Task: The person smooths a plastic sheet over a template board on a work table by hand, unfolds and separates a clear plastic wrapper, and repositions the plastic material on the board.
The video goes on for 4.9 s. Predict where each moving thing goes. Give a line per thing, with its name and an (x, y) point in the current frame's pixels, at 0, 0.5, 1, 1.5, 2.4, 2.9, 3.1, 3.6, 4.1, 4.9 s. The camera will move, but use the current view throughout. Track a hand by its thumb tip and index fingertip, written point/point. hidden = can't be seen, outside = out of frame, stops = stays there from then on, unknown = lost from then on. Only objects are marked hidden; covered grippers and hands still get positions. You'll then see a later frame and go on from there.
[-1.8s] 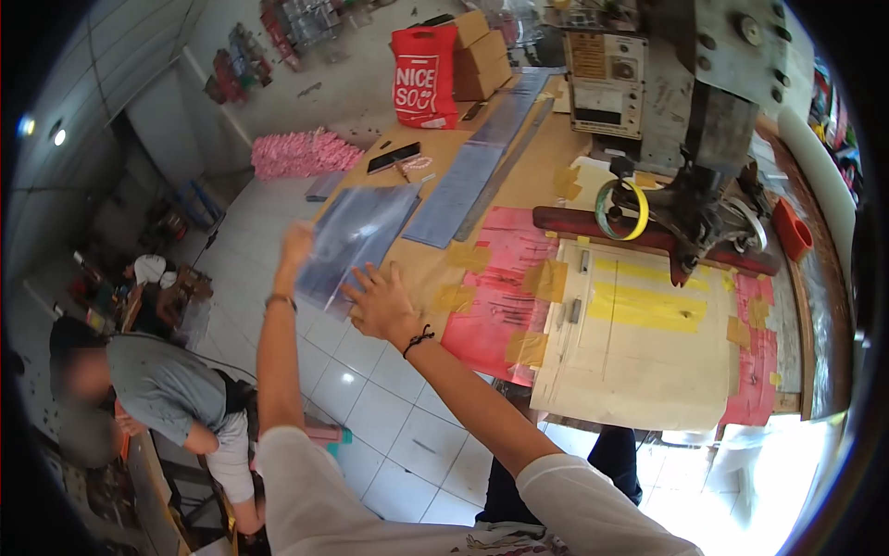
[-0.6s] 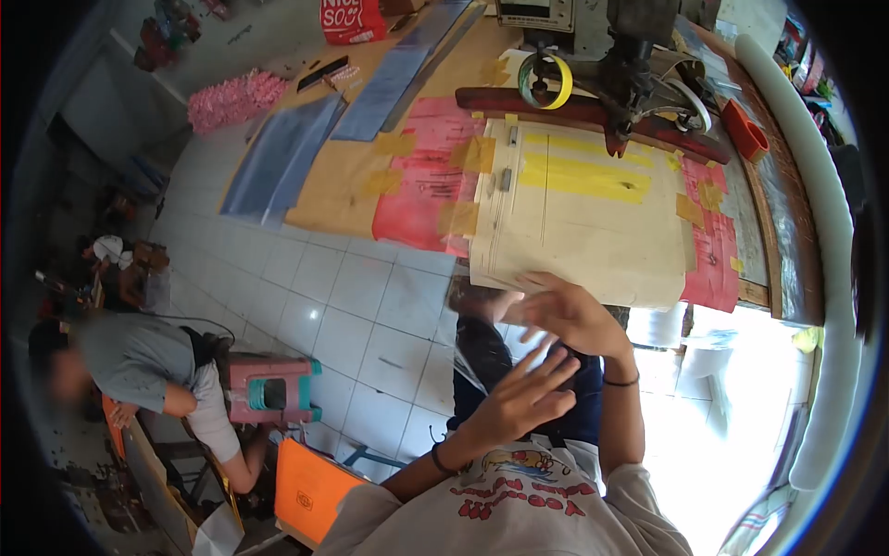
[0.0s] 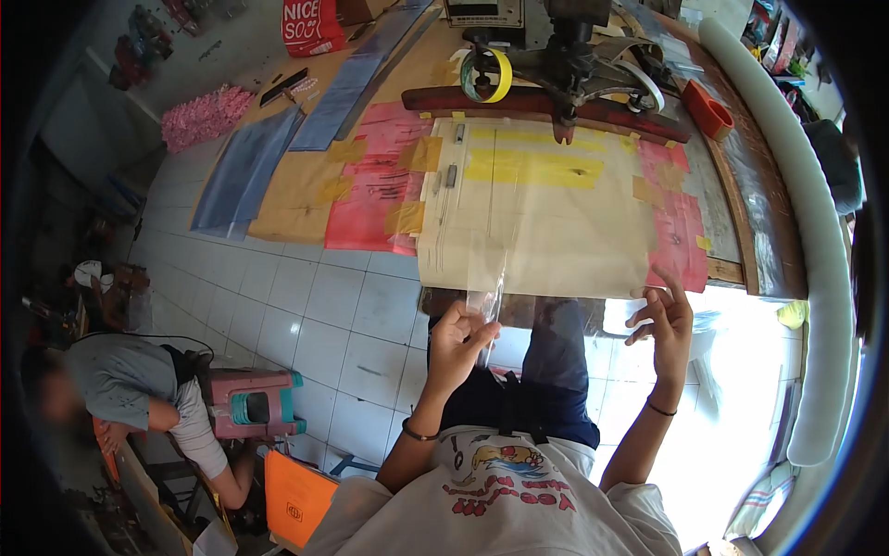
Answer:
clear plastic sheet: (558, 295) (550, 267) (555, 225) (540, 212) (540, 222) (540, 221) (547, 222) (546, 205) (539, 205) (538, 213)
left hand: (495, 326)/(483, 322) (464, 291)/(444, 250) (523, 223)/(506, 165) (495, 187)/(492, 139) (379, 164)/(347, 141) (461, 163)/(454, 139) (509, 186)/(496, 144) (500, 161)/(471, 121) unknown
right hand: (650, 291)/(651, 266) (659, 251)/(675, 220) (611, 196)/(612, 163) (600, 187)/(601, 153) (604, 183)/(604, 153) (600, 188)/(603, 154) (601, 191)/(603, 156) (601, 158)/(601, 132) (592, 164)/(590, 136) unknown

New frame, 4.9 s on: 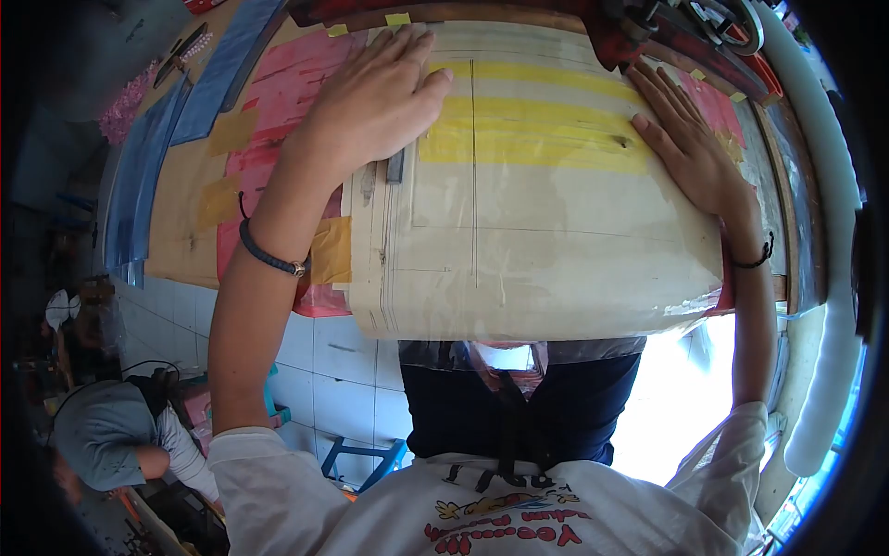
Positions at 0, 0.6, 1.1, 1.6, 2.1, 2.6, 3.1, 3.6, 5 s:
clear plastic sheet: (549, 202) (543, 197) (547, 195) (551, 194) (557, 193) stops
left hand: (439, 81)/(417, 28) (475, 100)/(425, 37) (481, 96)/(424, 28) (480, 92)/(424, 27) unknown

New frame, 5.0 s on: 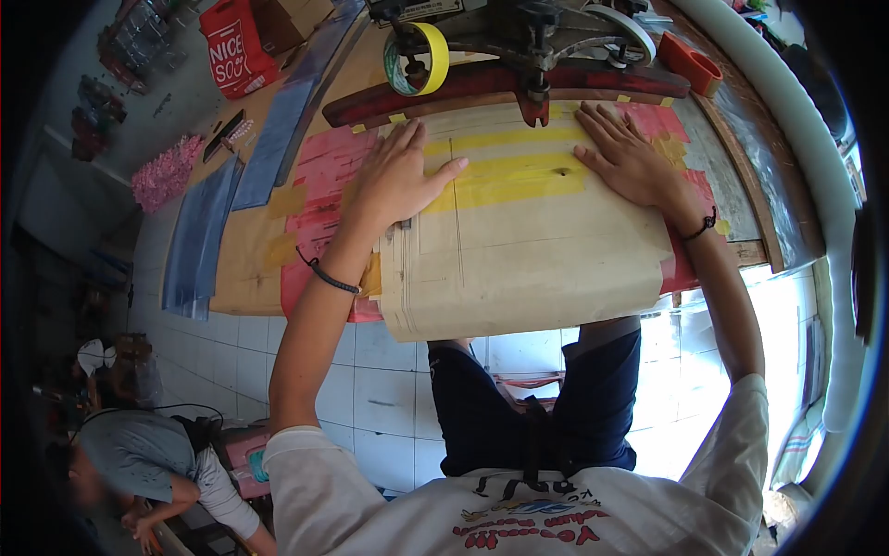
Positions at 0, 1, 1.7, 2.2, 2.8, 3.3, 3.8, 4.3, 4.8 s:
left hand: (457, 161)/(413, 120) (459, 160)/(415, 120) (463, 166)/(414, 119) (470, 176)/(412, 122) (464, 171)/(415, 119) (464, 168)/(413, 118) (469, 179)/(441, 147) (463, 182)/(441, 147) (468, 186)/(442, 133)
right hand: (582, 149)/(588, 110) (586, 153)/(593, 113) (579, 186)/(584, 145) (585, 169)/(590, 126) (581, 164)/(591, 121) (578, 150)/(590, 112) (602, 151)/(605, 131) (585, 135)/(592, 114) (594, 196)/(592, 150)

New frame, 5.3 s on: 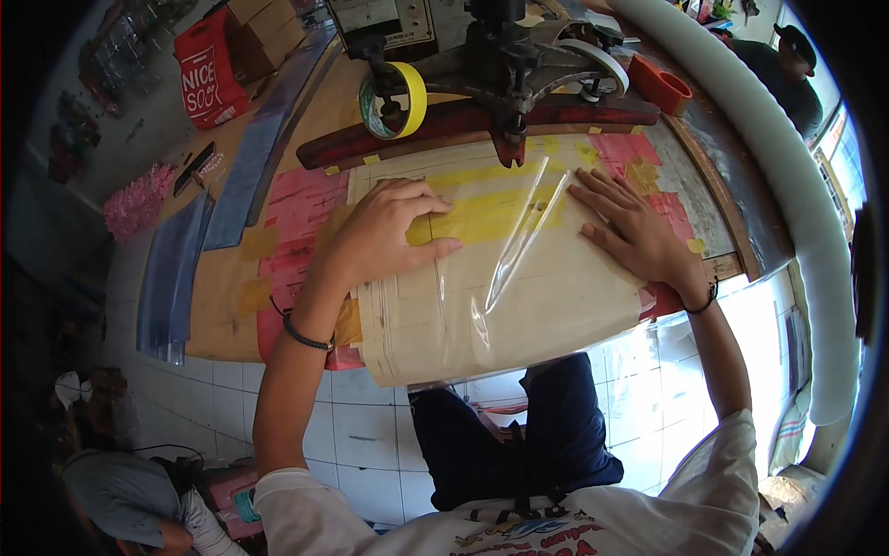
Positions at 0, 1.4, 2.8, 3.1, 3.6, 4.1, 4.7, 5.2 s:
left hand: (450, 247)/(444, 210) (451, 236)/(448, 182) (435, 211)/(391, 167) (433, 213)/(393, 167) (435, 212)/(402, 162) (434, 213)/(403, 163) (433, 212)/(404, 164) (429, 211)/(423, 189)
right hand: (587, 230)/(578, 186) (557, 225)/(547, 187) (552, 195)/(543, 155) (574, 219)/(565, 169) (575, 220)/(567, 172) (572, 187)/(562, 154) (578, 175)/(578, 143) (602, 167)/(599, 154)

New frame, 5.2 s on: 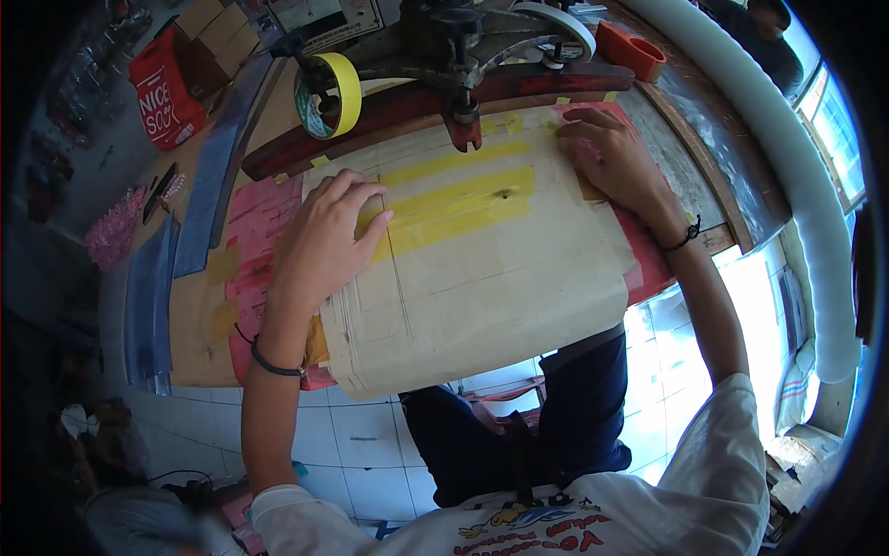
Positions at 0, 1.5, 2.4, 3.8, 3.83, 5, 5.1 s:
clear plastic sheet: (479, 250) (476, 269) (484, 289) (482, 318) (486, 318) (553, 333) (560, 335)
left hand: (383, 214)/(375, 190) (357, 313)/(335, 264) (343, 313)/(338, 288) (309, 310)/(306, 308) (310, 313)/(306, 310) (331, 378)/(290, 347) (334, 378)/(289, 352)
right hand: (572, 144)/(567, 129) (573, 163)/(569, 152) (640, 244)/(628, 229) (622, 306)/(636, 276) (622, 307)/(636, 277) (489, 331)/(496, 312) (488, 332)/(493, 312)

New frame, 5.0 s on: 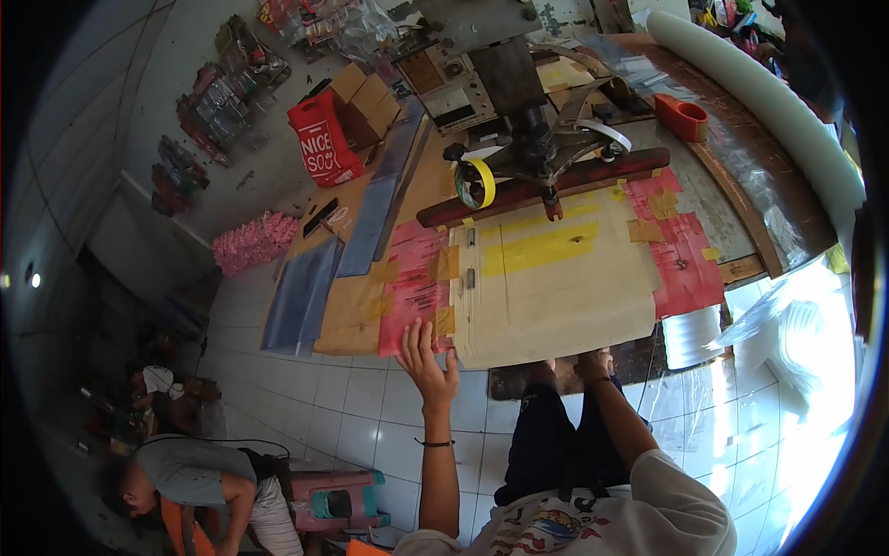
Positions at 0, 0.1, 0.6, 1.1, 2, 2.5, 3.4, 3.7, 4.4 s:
clear plastic sheet: (632, 373) (636, 373) (643, 382) (654, 385) (654, 384) (652, 382) (648, 378) (654, 377) (624, 375)
right hand: (578, 366)/(586, 351) (576, 363)/(583, 348) (578, 360)/(586, 345) (577, 367)/(582, 357) (578, 358)/(585, 346) (579, 352)/(586, 341) (583, 343)/(586, 329) (593, 335)/(594, 321) (666, 326)/(643, 320)

